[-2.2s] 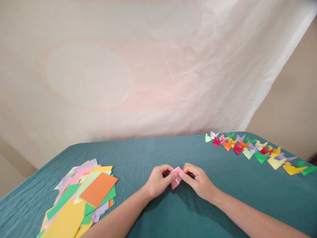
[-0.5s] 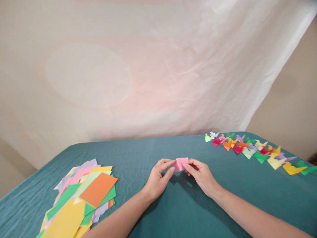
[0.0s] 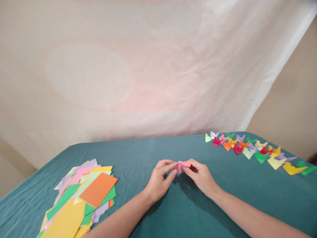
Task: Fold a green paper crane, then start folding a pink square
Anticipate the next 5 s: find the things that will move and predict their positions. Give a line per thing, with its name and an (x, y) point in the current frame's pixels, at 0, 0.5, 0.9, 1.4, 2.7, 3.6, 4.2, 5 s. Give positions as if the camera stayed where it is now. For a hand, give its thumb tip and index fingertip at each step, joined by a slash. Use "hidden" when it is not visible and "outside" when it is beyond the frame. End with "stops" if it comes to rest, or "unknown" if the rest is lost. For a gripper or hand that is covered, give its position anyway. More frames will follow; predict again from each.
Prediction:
small folded pink origami paper: (181, 167) (182, 171) (182, 172) (182, 172) (180, 168) (179, 173) stops
left hand: (176, 171)/(182, 166) (179, 176)/(184, 168) (179, 177)/(185, 169) (179, 177)/(185, 169) (177, 177)/(180, 164) (179, 175)/(181, 172) (179, 173)/(178, 172) (180, 175)/(182, 175)
right hand: (184, 167)/(181, 167) (184, 166)/(182, 170) (185, 167)/(183, 172) (185, 167)/(182, 171) (185, 165)/(181, 166) (183, 171)/(180, 172) stops

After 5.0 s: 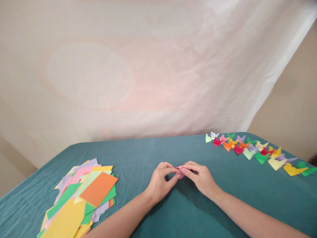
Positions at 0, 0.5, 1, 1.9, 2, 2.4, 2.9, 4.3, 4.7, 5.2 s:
small folded pink origami paper: (180, 173) (180, 175) (180, 175) (180, 176) (180, 176) (182, 180) (184, 183) (183, 178) stops
left hand: (180, 175)/(183, 175) (179, 174)/(180, 176) (180, 175)/(182, 172) (178, 173)/(180, 174) (178, 173)/(180, 175) (178, 175)/(182, 181) (181, 178)/(181, 184) (176, 181)/(185, 178) (176, 183)/(185, 177) (176, 185)/(187, 182)

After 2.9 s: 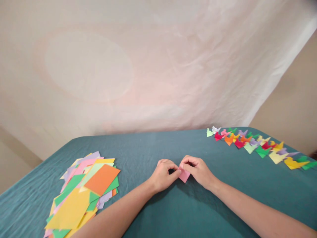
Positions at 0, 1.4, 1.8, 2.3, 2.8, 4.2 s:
small folded pink origami paper: (184, 175) (183, 170) (183, 170) stops
left hand: (181, 170)/(181, 176) (176, 173)/(185, 170) (176, 175)/(185, 170) (176, 176)/(187, 174) (176, 184)/(187, 178) (173, 177)/(185, 172)
right hand: (183, 165)/(182, 170) (181, 162)/(183, 163) (180, 162)/(183, 163) (181, 162)/(183, 162) (181, 162)/(183, 162) (187, 164)/(179, 164)

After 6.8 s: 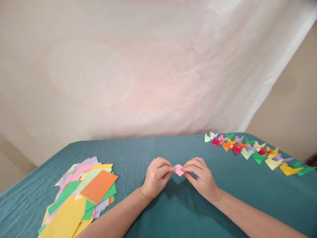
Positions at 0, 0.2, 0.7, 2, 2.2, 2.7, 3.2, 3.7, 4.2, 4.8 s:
left hand: (173, 171)/(176, 171) (172, 169)/(175, 170) (173, 172)/(177, 173) (170, 164)/(173, 166) (172, 167)/(175, 166) (177, 176)/(177, 168) (174, 175)/(176, 177) (180, 186)/(179, 179) (179, 190)/(177, 183) (173, 180)/(178, 178)
right hand: (186, 170)/(182, 172) (186, 172)/(181, 172) (185, 172)/(180, 174) (187, 172)/(179, 165) (184, 174)/(178, 173) (185, 171)/(181, 172) (183, 174)/(182, 176) (181, 179)/(178, 180) (184, 178)/(179, 176) (184, 179)/(179, 173)

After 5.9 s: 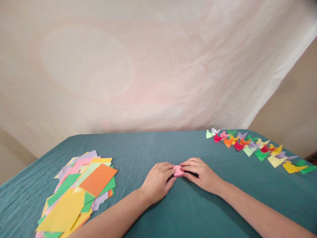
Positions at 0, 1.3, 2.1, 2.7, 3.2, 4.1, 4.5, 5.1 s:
left hand: (175, 178)/(179, 172) (182, 192)/(180, 178) (182, 195)/(179, 179) (183, 195)/(180, 179) (184, 194)/(180, 179) (184, 193)/(180, 178) (184, 193)/(181, 178) (182, 195)/(178, 179)
right hand: (185, 174)/(180, 171) (181, 169)/(183, 173) stops

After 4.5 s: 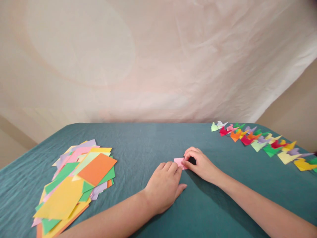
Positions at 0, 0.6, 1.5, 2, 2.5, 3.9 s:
right hand: (183, 162)/(186, 162) (184, 162)/(187, 163) (184, 161)/(186, 162) (184, 162)/(186, 162) (184, 161)/(185, 158) (186, 161)/(189, 148)

